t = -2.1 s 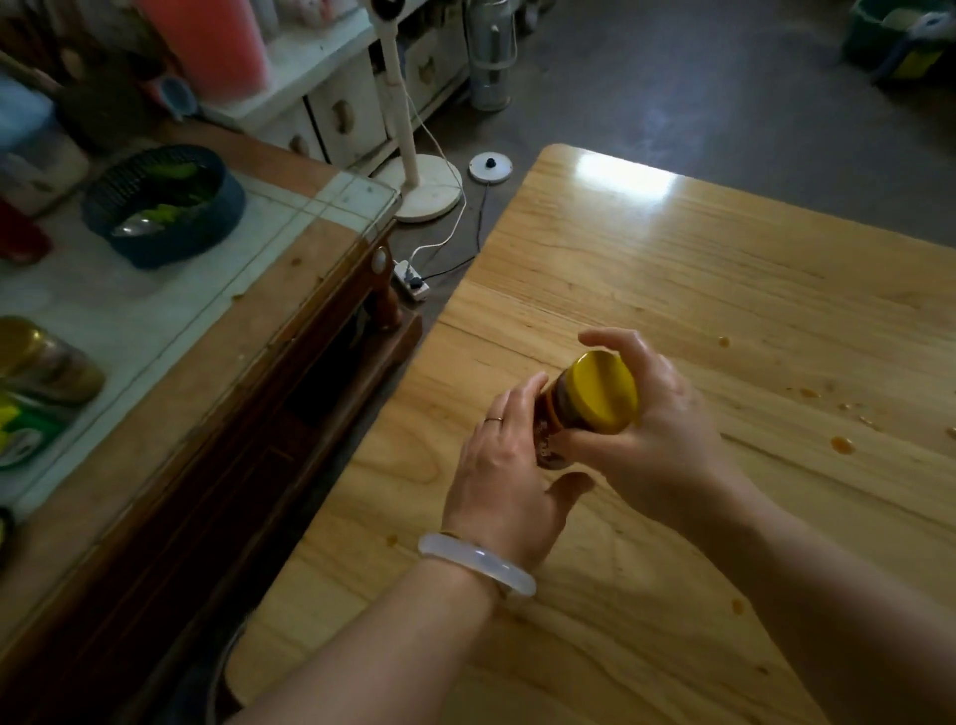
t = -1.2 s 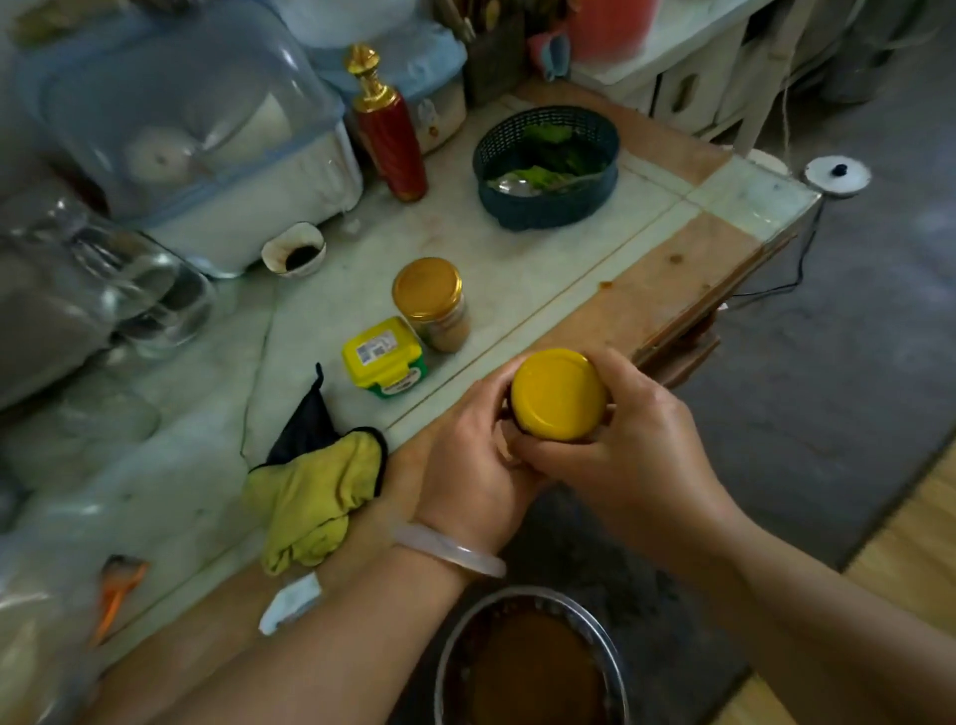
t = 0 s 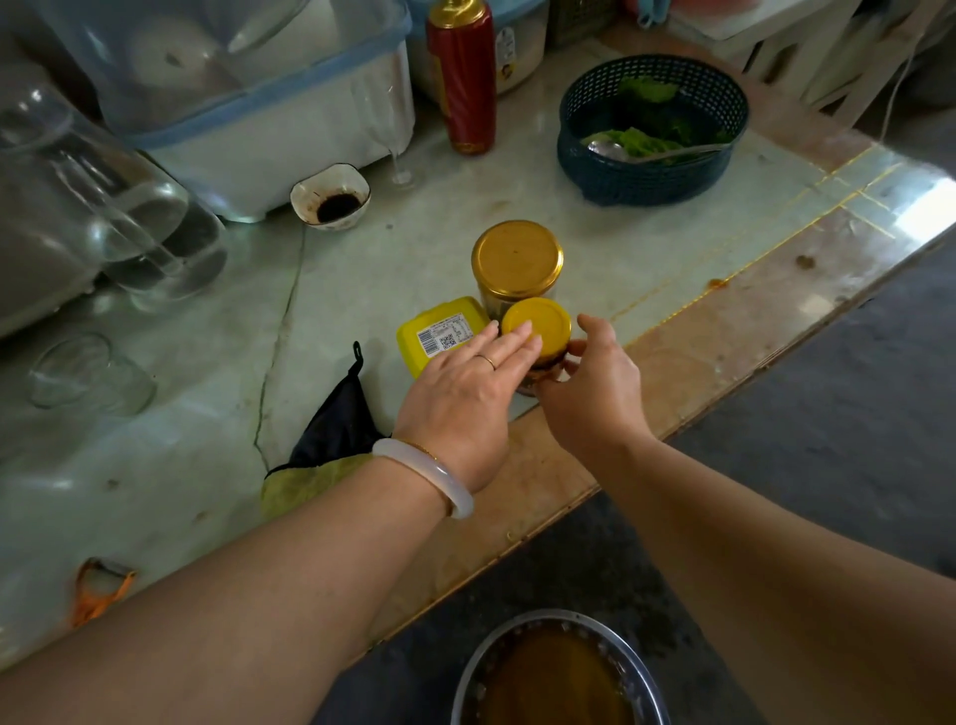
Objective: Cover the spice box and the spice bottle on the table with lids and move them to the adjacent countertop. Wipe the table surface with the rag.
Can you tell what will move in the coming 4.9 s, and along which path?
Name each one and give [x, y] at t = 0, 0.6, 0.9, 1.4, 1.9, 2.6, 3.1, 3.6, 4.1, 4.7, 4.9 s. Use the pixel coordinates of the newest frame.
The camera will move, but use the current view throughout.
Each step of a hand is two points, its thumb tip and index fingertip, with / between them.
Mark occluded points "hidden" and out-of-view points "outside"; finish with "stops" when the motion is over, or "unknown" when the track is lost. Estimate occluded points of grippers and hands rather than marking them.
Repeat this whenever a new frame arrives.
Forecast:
small spice jar with yellow lid: [536, 338] [519, 328] stops
yellow and black rag: [329, 456] [329, 456] [357, 454] [352, 448] [559, 481] outside outside outside outside outside outside
left hand: [486, 383]/[543, 312] [445, 383]/[512, 285] [409, 470]/[388, 437] [382, 494]/[377, 500] [704, 510]/[657, 508] unknown
right hand: [535, 376]/[576, 313] [581, 440]/[585, 365] [571, 486]/[571, 402] [544, 549]/[533, 491] [601, 702]/[616, 595] unknown

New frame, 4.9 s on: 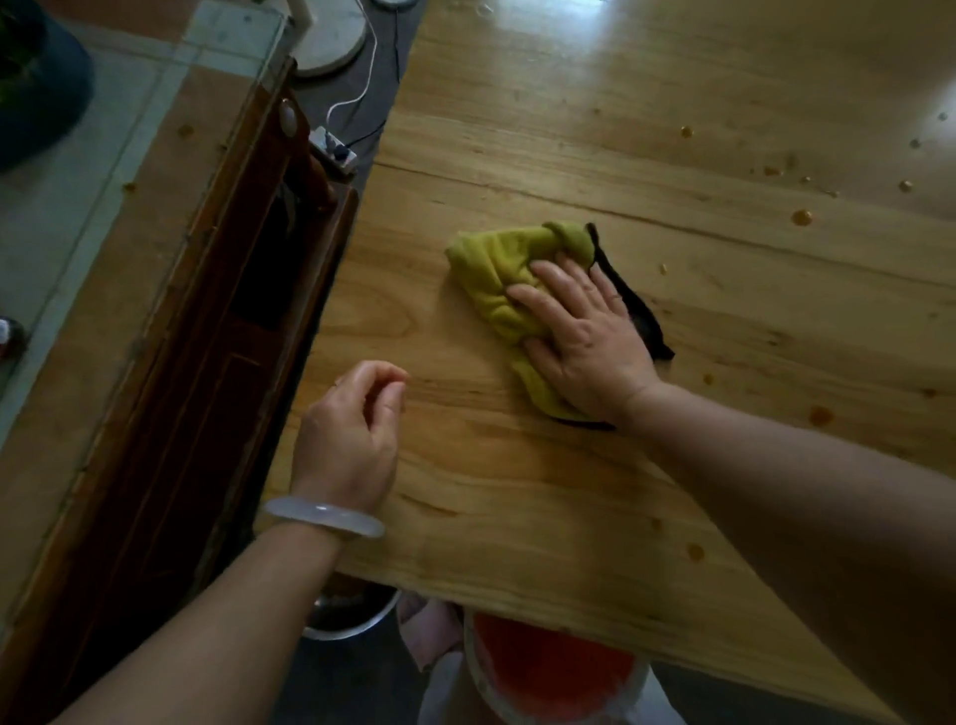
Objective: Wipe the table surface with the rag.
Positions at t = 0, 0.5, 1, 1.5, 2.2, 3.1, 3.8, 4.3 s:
yellow and black rag: [550, 314] [558, 526] [508, 468] [407, 354] [573, 364] [524, 213] [550, 160] [616, 252]
left hand: [394, 380]/[408, 377] [423, 424]/[436, 414] [415, 453]/[431, 438] [364, 382]/[365, 327] [491, 357]/[516, 350] [457, 212]/[445, 163] [514, 210]/[449, 152] [512, 220]/[457, 162]
right hand: [523, 337]/[511, 294] [581, 592]/[550, 558] [462, 528]/[454, 458] [390, 408]/[363, 354] [534, 424]/[519, 365] [503, 244]/[491, 221] [532, 185]/[514, 157] [584, 285]/[576, 245]

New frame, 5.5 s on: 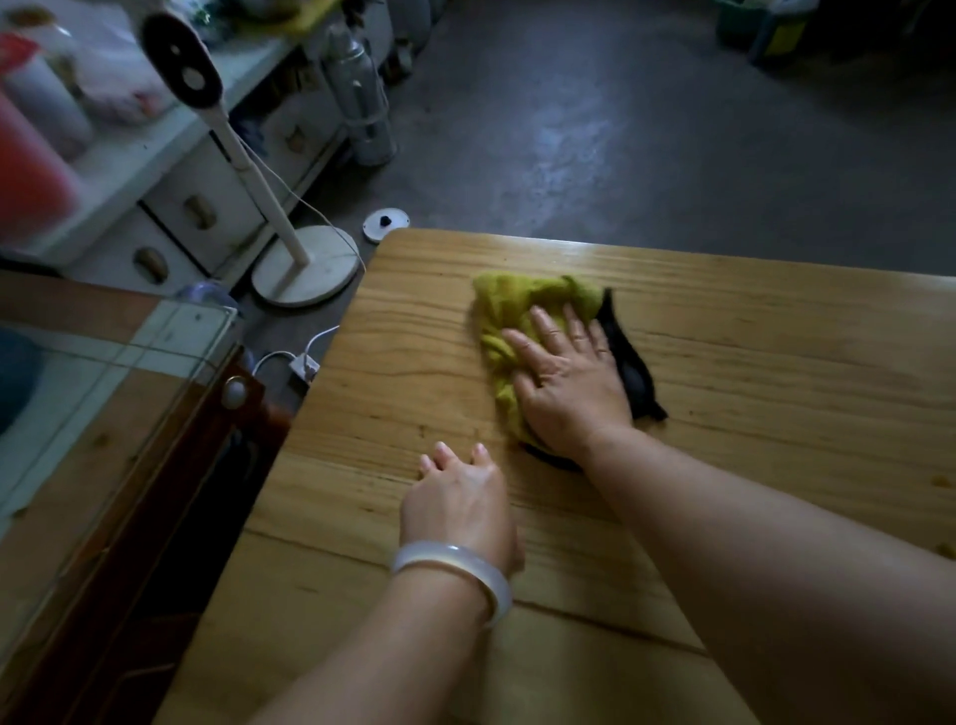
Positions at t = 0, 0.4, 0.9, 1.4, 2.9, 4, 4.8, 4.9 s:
yellow and black rag: [556, 356] [606, 382] [690, 608] outside outside [830, 495] [901, 439] [949, 434]
left hand: [510, 534]/[477, 437] [517, 540]/[479, 439] [518, 535]/[480, 444] [786, 656]/[746, 607] outside/[757, 714] [787, 586]/[747, 499] [808, 616]/[742, 495] [807, 617]/[741, 495]
right hand: [510, 368]/[502, 323] [563, 398]/[561, 346] [654, 646]/[633, 593] [896, 681]/[831, 675] outside/[813, 672] [815, 498]/[790, 438] [893, 430]/[881, 371] [950, 421]/[940, 366]

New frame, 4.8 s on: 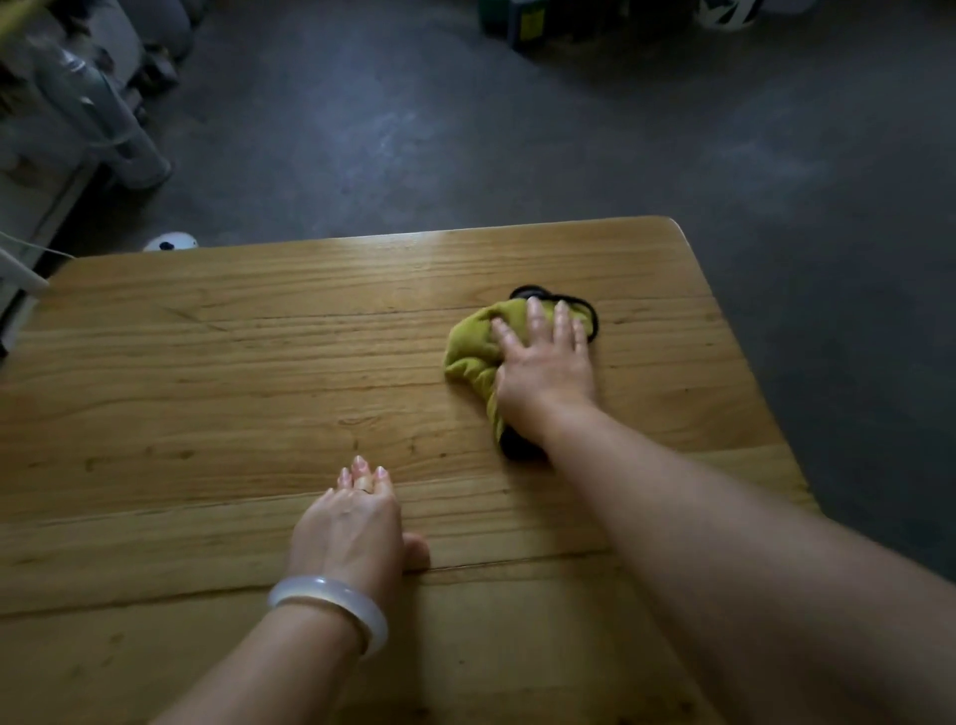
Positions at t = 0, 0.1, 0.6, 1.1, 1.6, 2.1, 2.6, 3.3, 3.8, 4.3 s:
yellow and black rag: [515, 359] [549, 346] [595, 539] [685, 546] [568, 640] [677, 572] [404, 703] outside outside outside
left hand: [432, 520]/[387, 438] [431, 521]/[386, 439] [422, 530]/[377, 448] [419, 534]/[374, 458] [414, 596]/[406, 519] [417, 643]/[448, 559] outside/[257, 690] outside outside outside
right hand: [503, 353]/[497, 308] [541, 336]/[538, 294] [557, 538]/[580, 481] [652, 533]/[690, 476] [534, 658]/[532, 571] [625, 560]/[659, 501] outside/[342, 685] outside outside outside

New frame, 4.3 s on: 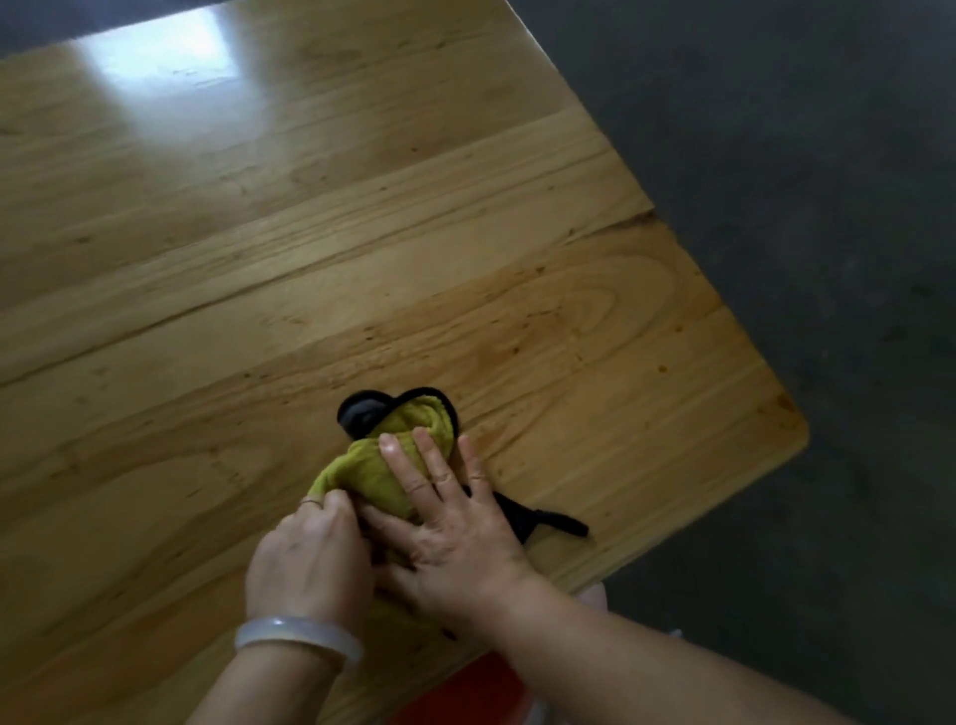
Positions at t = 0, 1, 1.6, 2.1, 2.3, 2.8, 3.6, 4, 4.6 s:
yellow and black rag: [406, 478] [533, 419] [515, 324] [554, 348] [546, 315] [551, 201] [693, 351] [729, 400] [654, 404]
left hand: [359, 512]/[357, 509] [492, 454]/[487, 448] [464, 337]/[456, 304] [529, 420]/[518, 386] [529, 380]/[507, 337] [533, 239]/[521, 182] [652, 360]/[656, 326] [710, 395]/[718, 358] [593, 393]/[595, 386]
right hand: [370, 559]/[359, 486] [476, 438]/[473, 401] [485, 319]/[475, 269] [522, 395]/[522, 323] [518, 348]/[505, 285] [525, 216]/[509, 166] [646, 344]/[650, 320] [714, 375]/[760, 383] [663, 363]/[646, 364]

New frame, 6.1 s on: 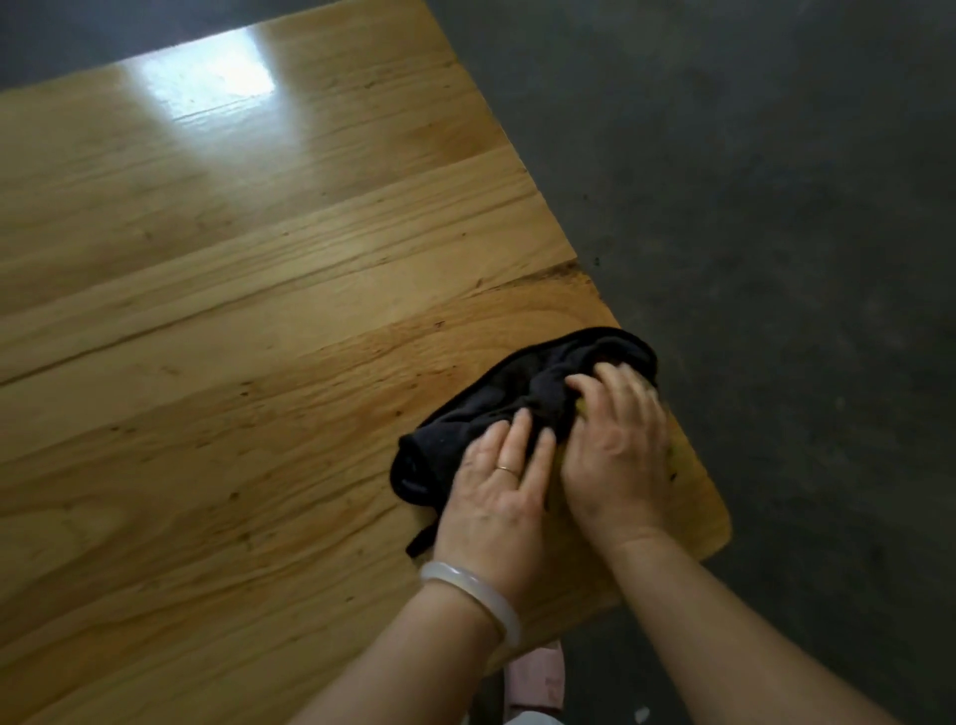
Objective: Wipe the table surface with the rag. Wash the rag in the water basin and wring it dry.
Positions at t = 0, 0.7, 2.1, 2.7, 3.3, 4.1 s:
yellow and black rag: [520, 411] [302, 487] outside outside outside outside
left hand: [539, 518]/[542, 456] [260, 591]/[258, 540] outside outside outside outside
right hand: [580, 416]/[579, 382] [307, 527]/[279, 495] outside/[4, 704] outside/[37, 714] outside outside

